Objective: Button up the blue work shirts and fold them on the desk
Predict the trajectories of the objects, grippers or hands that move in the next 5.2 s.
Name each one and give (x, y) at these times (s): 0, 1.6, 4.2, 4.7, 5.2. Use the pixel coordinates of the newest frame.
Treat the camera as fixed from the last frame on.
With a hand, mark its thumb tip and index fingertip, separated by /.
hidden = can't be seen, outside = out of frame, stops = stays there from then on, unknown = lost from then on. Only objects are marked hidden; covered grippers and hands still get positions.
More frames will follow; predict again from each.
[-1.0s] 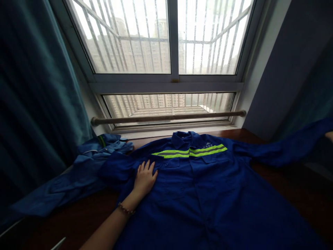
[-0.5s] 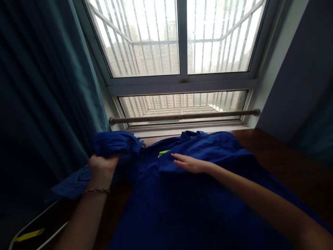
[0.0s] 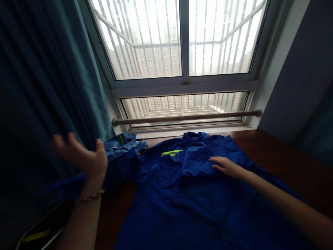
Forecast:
dark blue long-sleeved work shirt: (206, 191) (203, 181) (209, 191) (209, 188) hidden
left hand: (105, 141)/(81, 134) (165, 153)/(165, 146) (187, 152)/(186, 140) (161, 171)/(161, 154) unknown
right hand: (213, 166)/(208, 160) (225, 141)/(225, 140) (223, 176)/(219, 166) (231, 152)/(227, 157) unknown

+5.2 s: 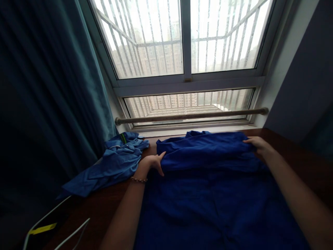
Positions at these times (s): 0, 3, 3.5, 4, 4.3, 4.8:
dark blue long-sleeved work shirt: hidden (228, 226) (231, 218) (232, 211) (228, 197) (229, 198)

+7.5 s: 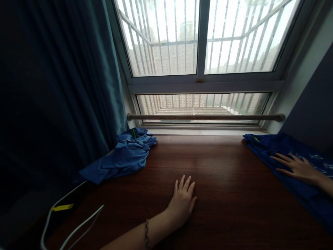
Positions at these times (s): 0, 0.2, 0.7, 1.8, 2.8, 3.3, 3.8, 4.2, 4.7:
light blue short-sleeved work shirt: (125, 156) (125, 156) (124, 154) (185, 191) (196, 186) (198, 193) (215, 209) (216, 207) (207, 205)
left hand: (193, 198)/(196, 184) (183, 181)/(184, 171) (137, 159)/(130, 154) (170, 171)/(168, 160) (173, 160)/(171, 152) outside outside (211, 199)/(209, 202) (215, 215)/(213, 203)

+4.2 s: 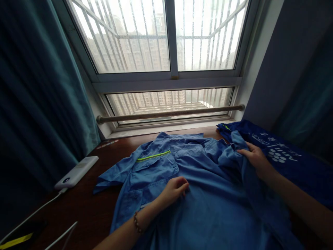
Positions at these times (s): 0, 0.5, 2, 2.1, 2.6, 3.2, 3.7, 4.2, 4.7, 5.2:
light blue short-sleeved work shirt: (195, 187) (186, 188) (182, 181) (185, 181) (182, 184) (181, 178) (181, 178) (179, 179) (178, 183) (178, 183)
left hand: (191, 183)/(190, 186) (193, 194)/(193, 186) (189, 232)/(197, 226) (183, 196)/(187, 195) (173, 180)/(172, 166) (178, 153)/(173, 151) (175, 153)/(173, 152) (175, 151)/(172, 151) (173, 151)/(172, 151) (171, 149)/(171, 148)
right hand: (237, 151)/(232, 145) outside/(230, 245) (181, 148)/(181, 145) (180, 148)/(179, 147) (180, 157)/(178, 153) (180, 151)/(180, 150) (180, 147)/(181, 147) (178, 145)/(177, 149) (174, 150)/(172, 150) (175, 147)/(173, 147)

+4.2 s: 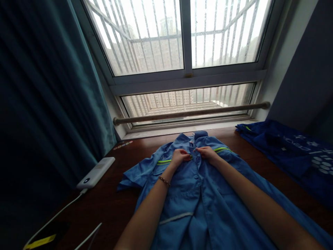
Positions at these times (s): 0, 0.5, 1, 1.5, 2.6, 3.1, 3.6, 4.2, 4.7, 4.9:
light blue short-sleeved work shirt: (200, 189) (199, 193) (200, 193) (200, 194) (199, 194) (199, 194) (199, 193) (198, 193) (201, 197) (203, 198)
right hand: (195, 149)/(194, 152) (191, 154)/(189, 154) (192, 151)/(189, 151) (193, 152)/(191, 152) (190, 153)/(192, 151) (191, 152)/(194, 153) (192, 151)/(195, 154) (188, 158)/(190, 155) (201, 179)/(197, 178) (203, 177)/(197, 176)

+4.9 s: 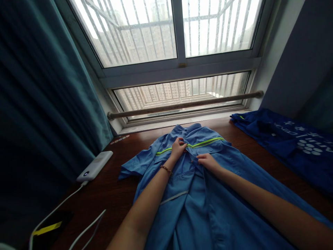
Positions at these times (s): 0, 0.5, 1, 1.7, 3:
left hand: (188, 144)/(185, 140) (176, 182)/(170, 179) (199, 218)/(212, 222) (193, 167)/(191, 163) (191, 161)/(185, 157)
right hand: (198, 163)/(192, 163) (198, 161)/(192, 159) (201, 161)/(193, 160) (201, 153)/(197, 154) (191, 164)/(194, 164)

